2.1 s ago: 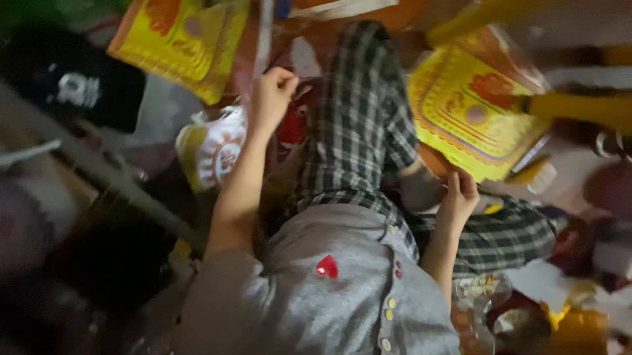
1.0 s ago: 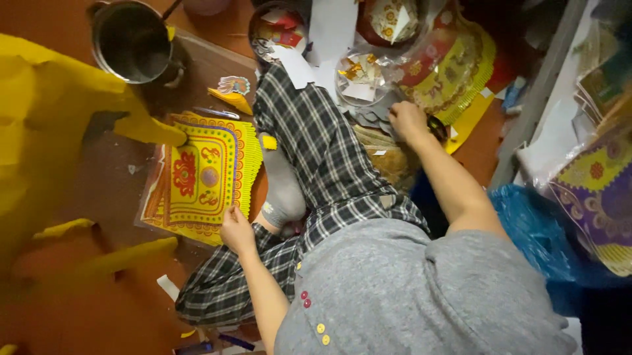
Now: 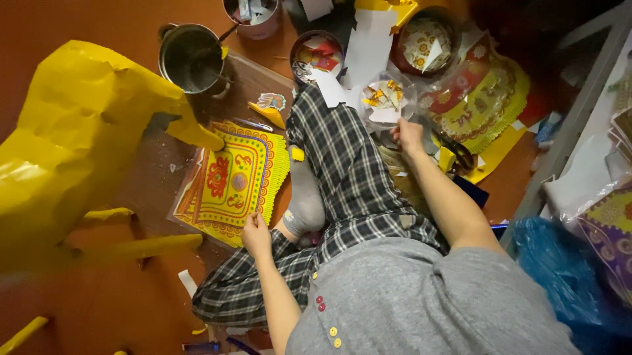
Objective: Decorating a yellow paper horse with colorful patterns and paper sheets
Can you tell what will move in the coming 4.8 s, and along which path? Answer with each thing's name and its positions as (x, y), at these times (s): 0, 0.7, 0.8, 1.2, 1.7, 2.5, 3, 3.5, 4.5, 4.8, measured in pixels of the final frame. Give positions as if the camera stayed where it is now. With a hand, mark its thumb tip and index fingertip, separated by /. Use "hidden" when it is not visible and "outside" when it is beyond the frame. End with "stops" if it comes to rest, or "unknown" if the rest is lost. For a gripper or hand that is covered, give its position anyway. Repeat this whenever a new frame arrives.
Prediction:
yellow patterned fringed paper sheet: (235, 181) (233, 181) (232, 181) (232, 180) (230, 180) (229, 184) (215, 185) (215, 185) (226, 180) (228, 178)
gray scalloped paper cutout: hidden hidden hidden hidden hidden (403, 94) (234, 209) (217, 186) (232, 181) (238, 182)
clear plastic bag of small paper cutouts: (385, 101) (490, 108) (511, 133) (490, 134) stops
left hand: (258, 215)/(257, 215) (257, 216)/(256, 216) (256, 216)/(255, 216) (256, 216)/(254, 216) (255, 215)/(254, 215) (253, 220)/(254, 218) (206, 218)/(226, 204) (184, 192)/(184, 187) (228, 175)/(205, 167) (216, 170)/(201, 167)
right hand: (397, 123)/(390, 131) (488, 129)/(471, 133) (506, 147)/(485, 146) (457, 122)/(451, 133) (406, 135)/(408, 137) (393, 122)/(397, 117) (240, 216)/(223, 199) (232, 179)/(228, 174) (239, 182)/(241, 164) (256, 177)/(261, 172)

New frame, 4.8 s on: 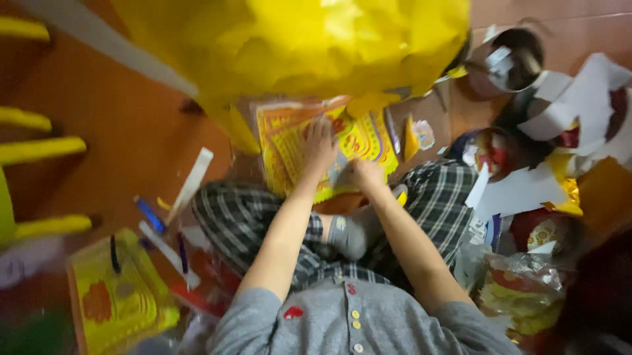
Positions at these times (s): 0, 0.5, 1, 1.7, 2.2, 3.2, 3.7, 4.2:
yellow patterned fringed paper sheet: (334, 150) (329, 156) (331, 174) (319, 162) (317, 173) (325, 218) (316, 204) (334, 143)
gray scalloped paper cutout: (336, 161) (333, 160) (333, 160) (328, 140) (324, 167) (317, 220) (316, 190) (326, 134)
left hand: (338, 138)/(331, 121) (296, 179)/(282, 159) (302, 190)/(276, 170) (279, 173)/(260, 162) (280, 183)/(278, 174) (282, 201)/(268, 180) (239, 195)/(244, 197) (229, 128)/(227, 138)
right hand: (349, 172)/(354, 172) (358, 192)/(360, 183) (358, 223)/(360, 223) (337, 188)/(333, 190) (350, 197)/(349, 199) (293, 286)/(282, 282) (380, 180)/(381, 160) (446, 99)/(446, 100)

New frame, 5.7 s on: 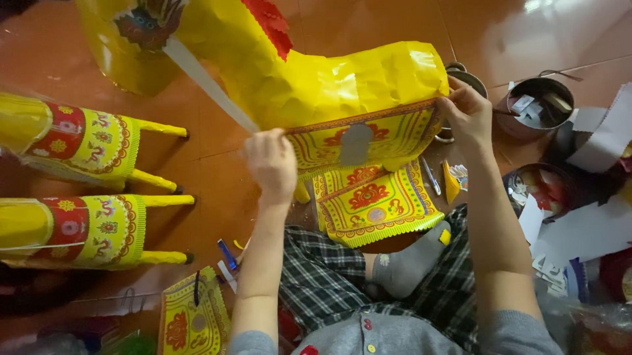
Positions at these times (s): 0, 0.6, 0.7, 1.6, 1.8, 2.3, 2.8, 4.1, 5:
yellow paper horse: (331, 89) (318, 89) (320, 88) (317, 100) (298, 103) (338, 88) (348, 89) (324, 79) (315, 122)
yellow patterned fringed paper sheet: (359, 143) (377, 136) (377, 136) (367, 140) (354, 151) (329, 153) (341, 142) hidden hidden
gray scalloped paper cutout: (355, 144) (363, 150) (362, 150) (353, 153) (353, 153) (339, 159) (337, 148) hidden hidden
left hand: (279, 136)/(282, 134) (386, 85)/(360, 66) (383, 85)/(360, 68) (385, 88)/(364, 61) (352, 84)/(356, 62) (303, 192)/(274, 174) (309, 185)/(293, 172) (273, 204)/(268, 194) (307, 182)/(296, 174)
right hand: (436, 99)/(442, 102) (436, 94)/(442, 103) (437, 95)/(444, 104) (436, 120)/(428, 104) (444, 133)/(439, 126) (345, 148)/(338, 131) (276, 150)/(265, 135) (279, 154)/(312, 153) (378, 114)/(382, 100)

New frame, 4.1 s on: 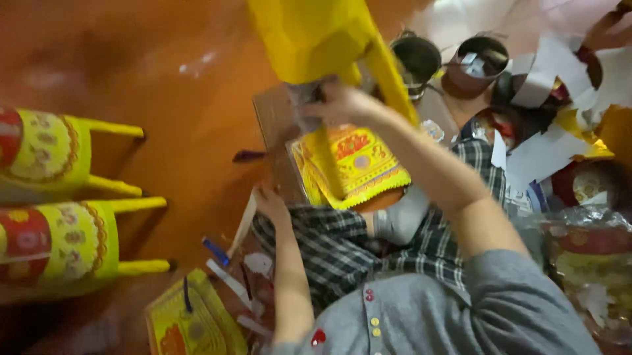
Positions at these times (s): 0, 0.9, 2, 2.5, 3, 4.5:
yellow paper horse: (321, 35) (300, 95) (306, 76) (298, 67) (300, 60) (293, 87)
thin dark glue brush: hidden hidden hidden (424, 91) outside (421, 73)
left hand: (267, 187)/(260, 178) (296, 160)/(283, 154) (301, 161)/(286, 151) (301, 160)/(284, 152) (302, 158)/(283, 151) (305, 170)/(289, 168)
right hand: (289, 114)/(317, 113) (369, 71)/(372, 56) (419, 94)/(424, 91) (425, 91)/(419, 89) (425, 7)/outside (421, 89)/(422, 84)

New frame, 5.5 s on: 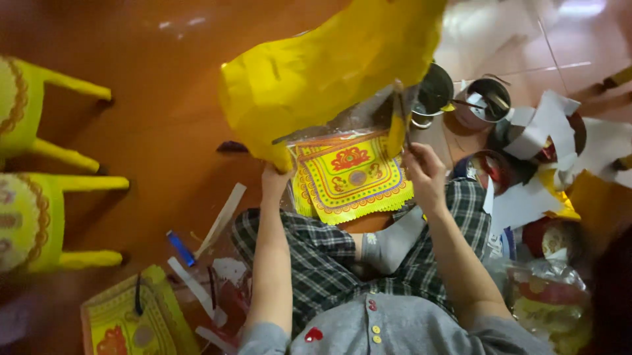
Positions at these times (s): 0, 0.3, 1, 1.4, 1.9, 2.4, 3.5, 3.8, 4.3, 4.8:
yellow paper horse: (331, 69) (321, 71) (326, 67) (325, 68) (330, 71) (340, 71) (344, 75) (342, 74) (354, 56) (307, 107)
thin dark glue brush: (403, 116) (291, 150) (305, 138) (328, 142) (362, 136) (408, 110) (414, 96) (428, 111) (441, 100) (431, 123)
left hand: (302, 169)/(282, 159) (296, 171)/(279, 161) (296, 170)/(281, 161) (297, 171)/(280, 162) (299, 171)/(281, 162) (298, 172)/(284, 164) (302, 171)/(287, 167) (300, 171)/(285, 169) (300, 167)/(288, 159) (340, 189)/(329, 176)
right hand: (408, 154)/(406, 147) (314, 172)/(310, 163) (328, 170)/(325, 163) (333, 170)/(332, 162) (370, 156)/(358, 145) (417, 134)/(415, 129) (415, 123)/(413, 115) (422, 128)/(424, 121) (457, 108)/(450, 107) (447, 147)/(441, 134)

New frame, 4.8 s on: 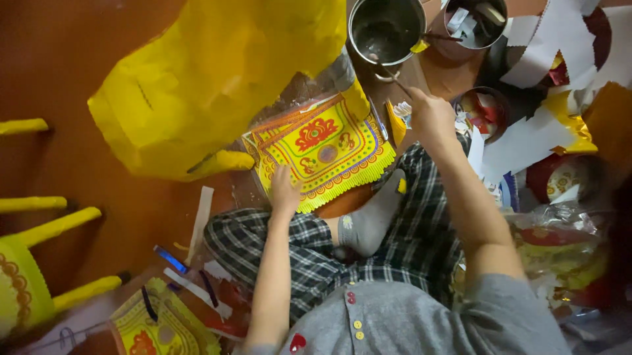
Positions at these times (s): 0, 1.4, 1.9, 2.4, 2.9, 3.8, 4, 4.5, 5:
yellow patterned fringed paper sheet: (325, 150) (328, 147) (329, 147) (320, 151) (302, 164) (295, 173) (292, 173) (290, 177) outside
thin dark glue brush: (393, 79) (324, 142) (362, 164) (358, 173) hidden hidden hidden hidden hidden
left hand: (303, 179)/(291, 165) (283, 177)/(273, 178) (288, 176)/(281, 175) (272, 175)/(267, 171) (244, 194)/(237, 185) (155, 287)/(160, 299) (157, 277)/(164, 272) (164, 273)/(163, 280) (123, 320)/(113, 324)
right hand: (416, 106)/(406, 91) (357, 158)/(341, 147) (385, 181)/(378, 174) (387, 188)/(383, 186) (392, 74)/(402, 75) (315, 224)/(313, 221) (313, 222)/(310, 220) (309, 224)/(306, 223) outside

